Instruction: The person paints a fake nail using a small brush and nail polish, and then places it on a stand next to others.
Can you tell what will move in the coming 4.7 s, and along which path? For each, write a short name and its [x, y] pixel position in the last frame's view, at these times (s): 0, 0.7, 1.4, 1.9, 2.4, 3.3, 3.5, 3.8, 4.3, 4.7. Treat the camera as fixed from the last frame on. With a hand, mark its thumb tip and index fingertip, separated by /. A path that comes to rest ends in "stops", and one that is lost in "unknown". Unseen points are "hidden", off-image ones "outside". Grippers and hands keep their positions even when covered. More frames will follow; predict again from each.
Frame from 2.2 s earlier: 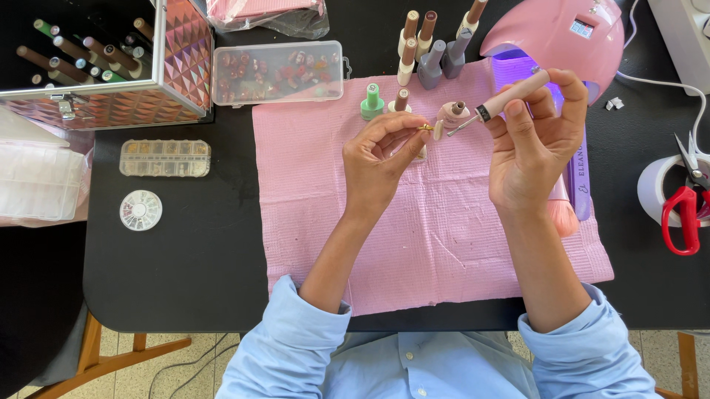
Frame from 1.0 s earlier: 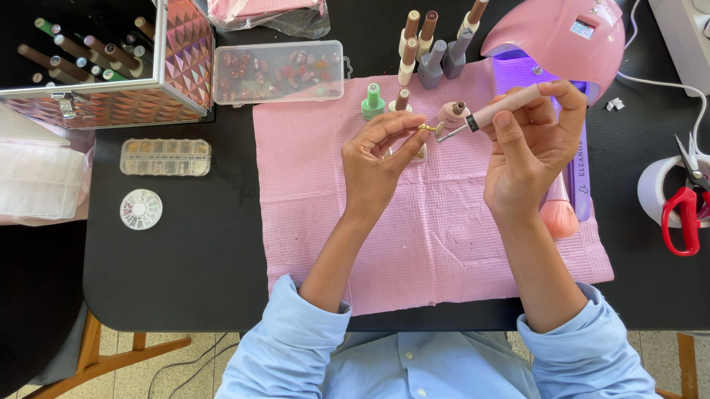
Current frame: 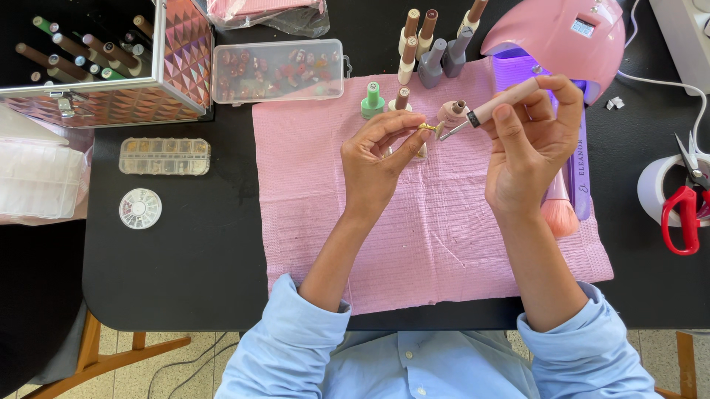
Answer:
white fake nail on gold holder: [436, 130] [437, 131] [425, 117] [403, 106] [406, 117] [382, 103] [395, 112] [423, 131] [513, 129] [578, 90]
pink nail polish brush cap: [504, 101] [509, 95] [495, 90] [467, 95] [471, 98] [429, 76] stops
pink nail polish bottle: [451, 113] [451, 113] [451, 113] [451, 113] [451, 113] [420, 99] stops
left hand: [426, 135]/[422, 117] [428, 136]/[422, 118] [416, 128]/[412, 112] [399, 116]/[393, 100] [405, 121]/[396, 98] [382, 115]/[368, 95] [397, 120]/[379, 94] [420, 133]/[393, 91] [492, 129]/[479, 99] [538, 97]/[539, 77]
right hand: [502, 105]/[541, 83] [510, 97]/[546, 81] [494, 95]/[517, 83] [460, 96]/[477, 78] [436, 124]/[439, 121] [424, 123]/[461, 65] [423, 122]/[432, 93] [417, 137]/[419, 116] [509, 132]/[517, 122] [566, 97]/[575, 90]

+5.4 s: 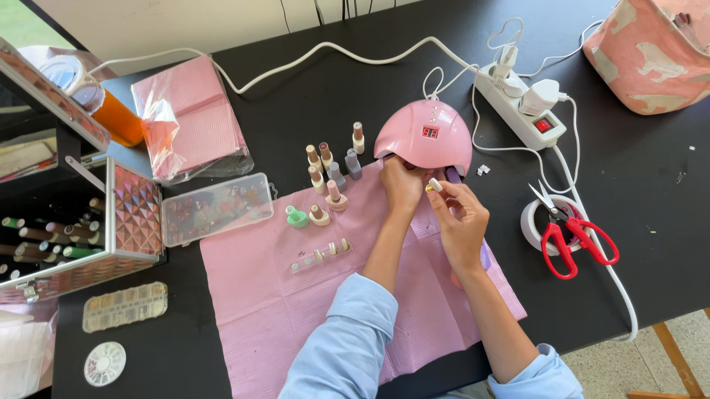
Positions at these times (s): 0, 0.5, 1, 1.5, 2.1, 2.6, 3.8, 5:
white fake nail on gold holder: [434, 185] [438, 186] [443, 180] [409, 191] [404, 188] [411, 184] [417, 175] [417, 172]
pale fake nail on gold holder: hidden hidden [417, 192] [406, 206] stops
left hand: [423, 168]/[420, 160] [420, 165]/[418, 160] [418, 201]/[416, 190] [410, 220]/[408, 206] [408, 219]/[404, 210] stops
right hand: [427, 191]/[432, 183] [431, 191]/[435, 184] [436, 184]/[441, 180] [409, 197]/[408, 189] [405, 193]/[405, 183] [406, 193]/[411, 178] [414, 182]/[413, 176] [435, 213]/[410, 177]

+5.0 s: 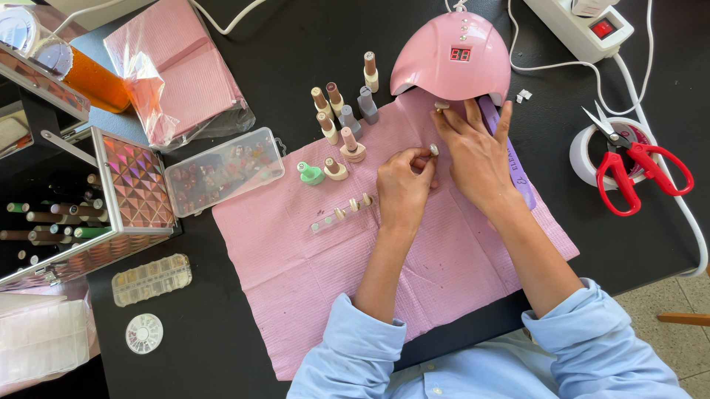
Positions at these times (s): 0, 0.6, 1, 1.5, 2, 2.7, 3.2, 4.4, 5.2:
white fake nail on gold holder: [442, 106] [441, 101] [440, 97] [440, 91] hidden hidden hidden hidden hidden
pink UV nail lamp: [453, 59] [453, 59] [453, 59] [439, 44] [452, 67] [447, 64] [452, 61] [453, 72] [452, 72]
right hand: [465, 153]/[434, 113] [458, 132]/[436, 96] [483, 110]/[487, 89] [474, 82]/[513, 4] [490, 103]/[526, 32] [474, 109]/[487, 34] [494, 99]/[502, 31] [454, 87]/[484, 29] [457, 83]/[493, 27]

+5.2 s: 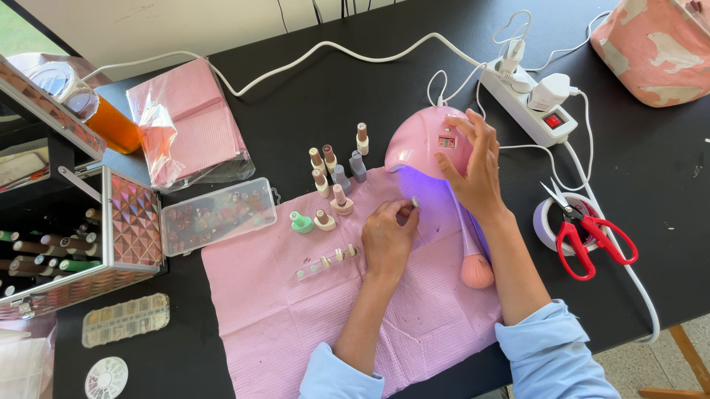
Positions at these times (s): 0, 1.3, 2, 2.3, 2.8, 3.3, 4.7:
pale fake nail on gold holder: [415, 203] [303, 265] [307, 266] [306, 266] [308, 265] [304, 271] [304, 271]
left hand: [417, 211]/[413, 206] [304, 275]/[302, 268] [309, 276]/[304, 265] [313, 276]/[304, 265] [315, 276]/[307, 268] [303, 284]/[297, 264] [272, 242]/[249, 212]
right hand: [437, 154]/[465, 114] [386, 238]/[368, 217] [380, 234]/[365, 219] [379, 233]/[365, 217] [368, 236]/[374, 207] [387, 215]/[383, 198] [371, 206]/[361, 182]

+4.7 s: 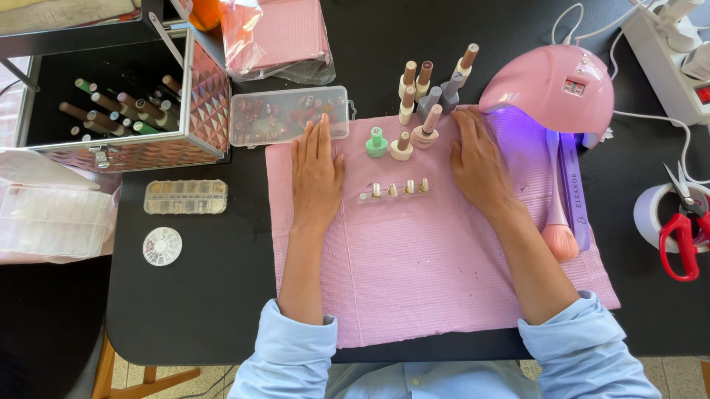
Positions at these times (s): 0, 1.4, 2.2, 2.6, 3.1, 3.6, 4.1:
left hand: [340, 157]/[326, 119] [338, 157]/[323, 118] [363, 150]/[372, 137] [361, 157]/[373, 143] stops
right hand: [456, 144]/[454, 113] [449, 146]/[465, 104] [450, 127]/[455, 113] [446, 126]/[454, 112] [437, 116]/[439, 106] [448, 110]/[448, 104] [451, 107]/[459, 90]

